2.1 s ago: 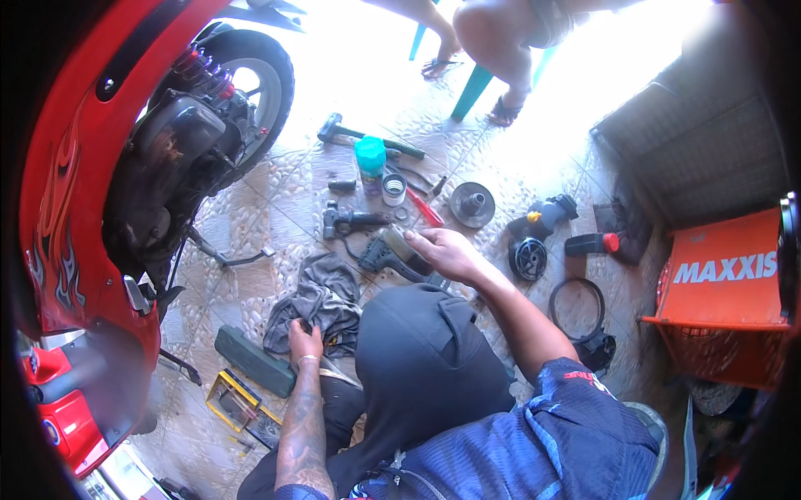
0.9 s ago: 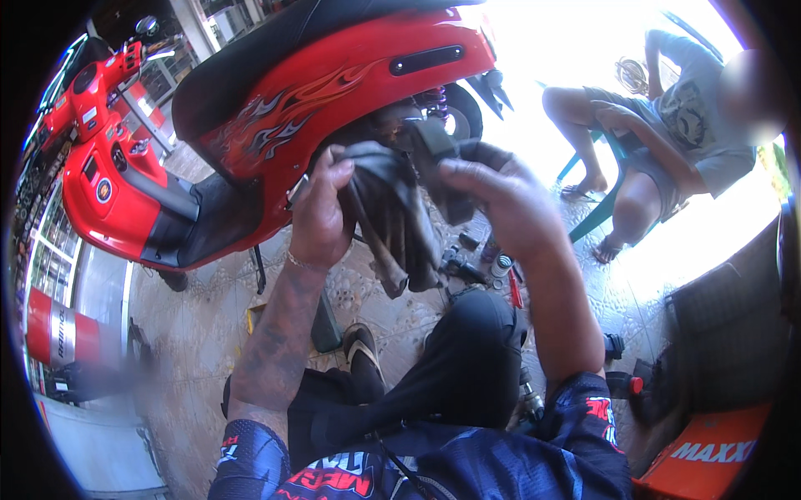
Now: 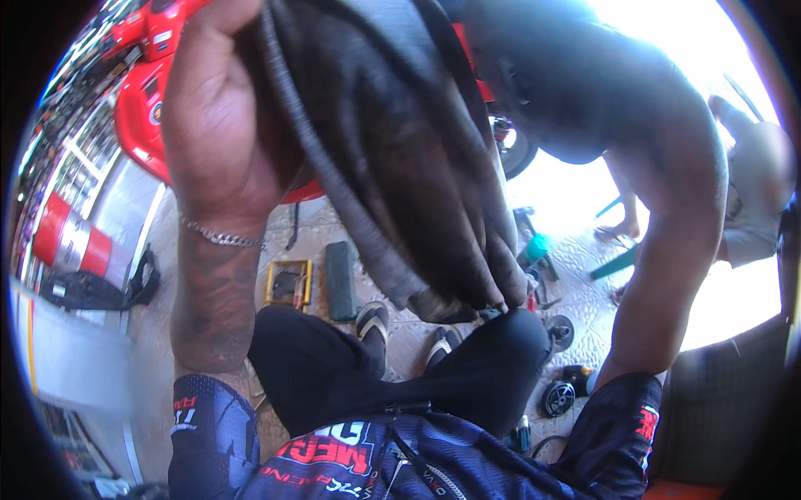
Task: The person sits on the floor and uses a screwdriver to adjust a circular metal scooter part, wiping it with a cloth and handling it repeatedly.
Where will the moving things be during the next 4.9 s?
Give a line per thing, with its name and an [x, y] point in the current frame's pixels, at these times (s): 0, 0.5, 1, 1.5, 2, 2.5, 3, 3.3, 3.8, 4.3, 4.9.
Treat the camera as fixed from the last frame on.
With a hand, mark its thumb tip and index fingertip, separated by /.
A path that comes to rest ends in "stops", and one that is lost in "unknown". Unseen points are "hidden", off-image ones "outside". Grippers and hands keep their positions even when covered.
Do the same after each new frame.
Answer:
round metal clutch assembly: [538, 75] [278, 257] [303, 302] [279, 322] [262, 311] [258, 287] [263, 302] [268, 309] [316, 278] [325, 267] [325, 265]
grey cloth rag: [394, 156] [231, 281] [281, 287] [346, 308] [336, 305] [338, 294] [338, 298] [340, 301] [361, 267] [359, 253] [352, 282]
long black-handled screwdriver: hidden hidden hidden hidden hidden hidden hidden hidden hidden [607, 239] [315, 209]
left hand: [192, 19]/outside [168, 246]/[186, 219] [248, 286]/[249, 274] [254, 298]/[231, 280] [246, 291]/[226, 267] [255, 265]/[241, 245] [248, 274]/[242, 250] [257, 276]/[241, 251] [299, 258]/[281, 246] [313, 247]/[299, 235] [309, 245]/[299, 235]
right hand: [538, 105]/[513, 75] [296, 302]/[292, 254] [334, 321]/[311, 306] [474, 233]/[484, 224] [534, 346]/[538, 352] [541, 399]/[548, 404] [552, 279]/[556, 277] [540, 273]/[543, 269] [550, 281]/[553, 279] [597, 267]/[597, 266] [330, 246]/[347, 228]

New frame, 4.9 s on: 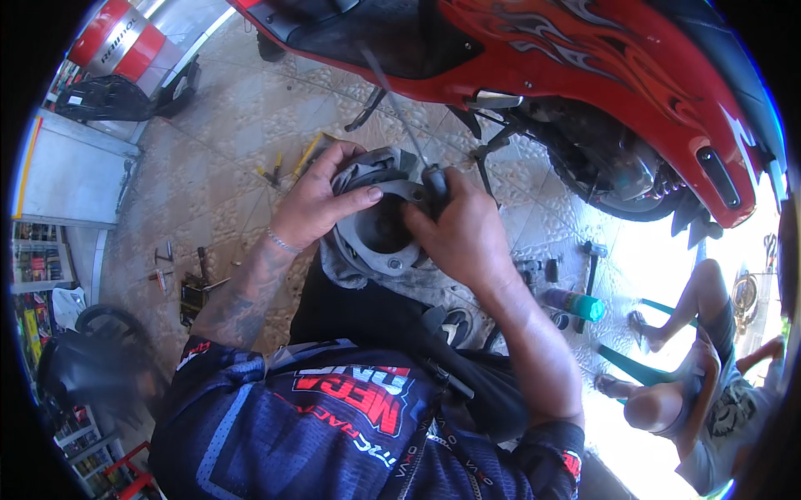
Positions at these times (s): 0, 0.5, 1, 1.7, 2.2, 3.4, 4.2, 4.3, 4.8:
round metal clutch assembly: [384, 226] [404, 222] [396, 226] [403, 231] [399, 232] [390, 233] [393, 236] stops
grey cloth rag: [407, 269] [377, 258] [378, 267] [388, 268] [382, 272] [380, 175] [389, 179] [390, 179] [395, 183]
long black-handled screwdriver: [413, 140] [480, 202] [468, 137] [501, 331] [486, 334] [471, 353] [458, 357] stops
left hand: [378, 191]/[371, 159] [385, 223]/[378, 158] [387, 246]/[370, 163] [393, 261]/[375, 165] [392, 263]/[370, 162] [390, 265]/[365, 162] [393, 260]/[377, 163] [393, 262]/[380, 164] [393, 266]/[383, 172]
right hand: [406, 207]/[439, 191] [477, 265]/[499, 267] [423, 220]/[457, 184] [535, 378]/[548, 346] [523, 388]/[531, 351] [504, 428]/[510, 370] [493, 435]/[494, 374] [491, 430]/[487, 386] [499, 424]/[494, 376]

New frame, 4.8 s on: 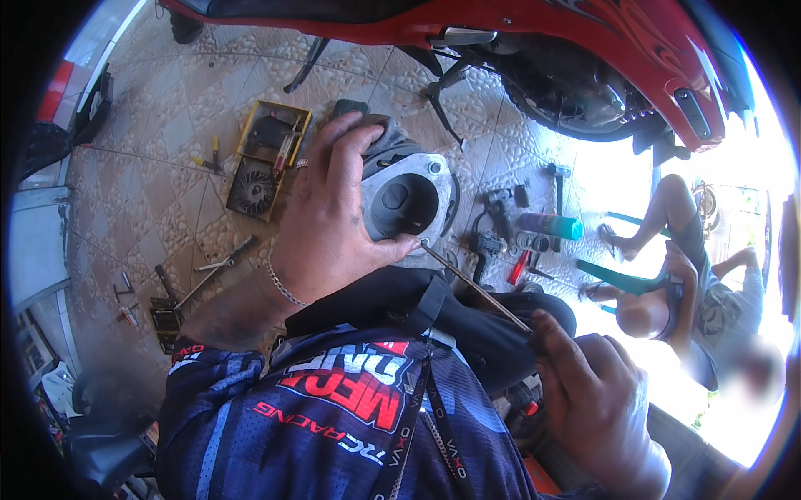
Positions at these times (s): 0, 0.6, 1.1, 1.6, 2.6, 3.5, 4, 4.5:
round metal clutch assembly: [404, 204] [403, 206] [404, 204] [403, 205] [403, 200] [394, 196] [400, 193] [397, 189]
grey cloth rag: [390, 137] [391, 139] [391, 139] [389, 140] [434, 228] [440, 221] [445, 214] [442, 212]
long black-handled screwdriver: [507, 312] [490, 323] [494, 322] [489, 322] [464, 310] [461, 300] [461, 298] [466, 295]
left hand: [399, 231]/[382, 127] [397, 235]/[377, 126] [398, 234]/[378, 129] [397, 234]/[378, 130] [391, 229]/[392, 138] [384, 220]/[377, 130] [389, 212]/[399, 129] [387, 208]/[399, 127]
right hand: [555, 365]/[545, 323] [536, 400]/[522, 343] [539, 407]/[531, 325] [528, 400]/[528, 318] [509, 386]/[486, 330] [501, 371]/[486, 316] [503, 371]/[483, 314] [491, 346]/[482, 300]

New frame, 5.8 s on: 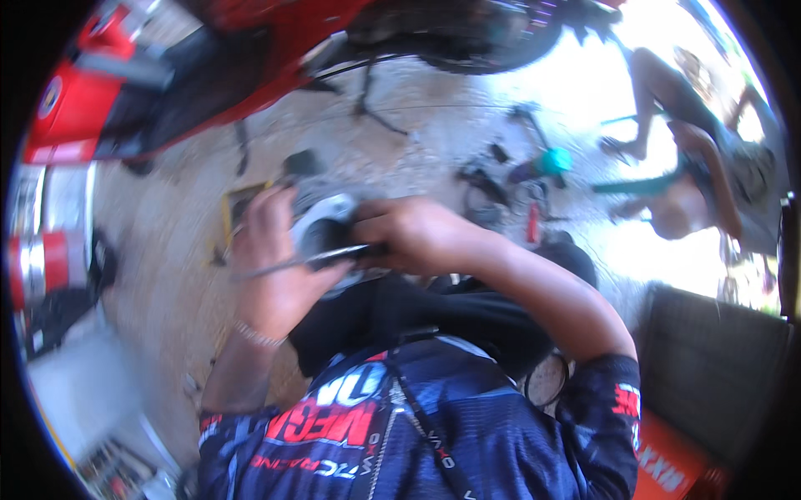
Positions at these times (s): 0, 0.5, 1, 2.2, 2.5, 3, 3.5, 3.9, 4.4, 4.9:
round metal clutch assembly: [325, 235] [313, 226] [314, 224] [233, 238] [237, 234] [233, 231] [247, 239] [294, 245] [289, 248] [300, 254]
grey cloth rag: [328, 190] [315, 276] [304, 275] [334, 228] [334, 226] [331, 223] [340, 223] [365, 227] [348, 265] [351, 230]
long black-handled screwdriver: [319, 257] [278, 253] [279, 258] [602, 287] [625, 289] [534, 291] [551, 299] [555, 196] [245, 189] [360, 173]
left hand: [329, 259]/[289, 191] [318, 244]/[276, 182] [313, 244]/[272, 182] [239, 216]/[215, 189] [243, 211]/[222, 186] [236, 208]/[216, 181] [244, 216]/[222, 187] [299, 228]/[269, 193] [290, 240]/[262, 200] [312, 245]/[273, 194]
right hand: [368, 267]/[359, 245] [341, 270]/[336, 243] [341, 271]/[336, 244] [539, 272]/[529, 250] [600, 304]/[595, 301] [528, 289]/[535, 291] [546, 298]/[553, 298] [562, 212]/[557, 199] [292, 225]/[302, 193] [405, 226]/[385, 171]

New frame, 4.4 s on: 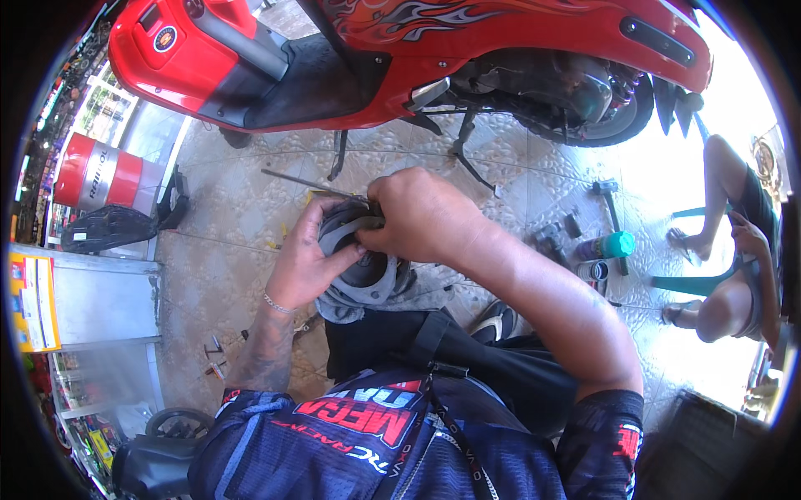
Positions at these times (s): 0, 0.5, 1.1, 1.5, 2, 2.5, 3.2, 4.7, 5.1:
round metal clutch assembly: [360, 256] [368, 264] [371, 264] [371, 264] [372, 264] [379, 263] [385, 262] [372, 261] [374, 260]
grey cloth rag: [407, 287] [419, 258] [419, 255] [417, 253] [418, 253] [420, 248] [429, 266] [412, 260] [416, 262]
long black-handled screwdriver: [338, 192] [441, 211] [482, 297] [479, 300] [465, 302] [471, 291] [473, 283] [462, 266] [470, 268]
left hand: [363, 250]/[349, 207] [381, 260]/[360, 205] [386, 266]/[357, 202] [388, 265]/[358, 200] [391, 263]/[357, 199] [393, 264]/[368, 205] [400, 257]/[379, 209] [385, 246]/[369, 206] [383, 249]/[369, 208]
right hand: [370, 237]/[386, 213] [466, 267]/[463, 215] [547, 334]/[519, 305] [543, 352]/[512, 312] [535, 373]/[499, 316] [537, 351]/[512, 309] [542, 338]/[506, 293] [514, 294]/[492, 269] [513, 291]/[503, 274]

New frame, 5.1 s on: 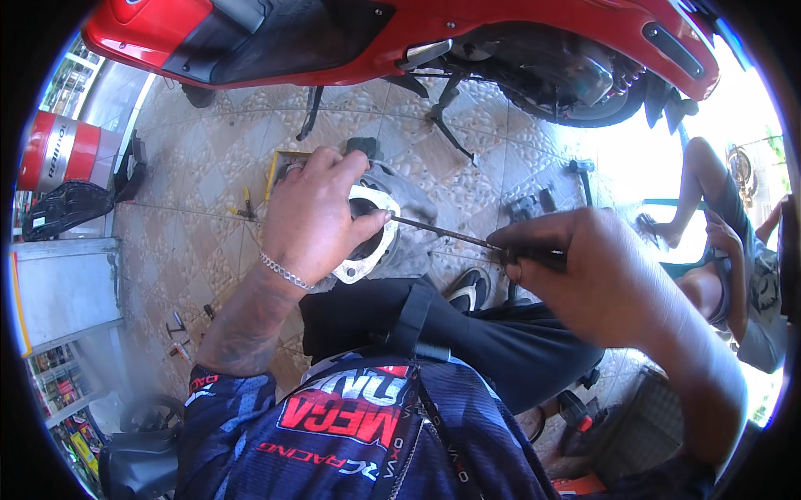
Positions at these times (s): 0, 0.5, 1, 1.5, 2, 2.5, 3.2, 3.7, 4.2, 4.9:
round metal clutch assembly: [363, 229] [376, 235] [357, 229] [365, 234] [374, 242] [372, 244] [368, 240] stops
grey cloth rag: [411, 231] [421, 237] [406, 231] [415, 235] [421, 241] [430, 267] [421, 260] stops
long black-handled screwdriver: [482, 242] [483, 251] [473, 247] [487, 258] [534, 246] [388, 184] [357, 234] [352, 239] [369, 207] hidden
left hand: [373, 216]/[360, 171] [386, 224]/[376, 175] [369, 214]/[356, 171] [379, 219]/[365, 175] [387, 226]/[371, 180] [392, 228]/[374, 182] [388, 227]/[368, 182] [388, 228]/[369, 182] [383, 226]/[363, 180] [375, 224]/[365, 180]
right hand: [529, 269]/[514, 250] [548, 293]/[520, 266] [511, 270]/[496, 247] [525, 279]/[519, 266] [513, 293]/[527, 273] [413, 228]/[420, 207] [408, 227]/[392, 209] [409, 229]/[395, 214] [404, 226]/[400, 213] [396, 227]/[398, 217]

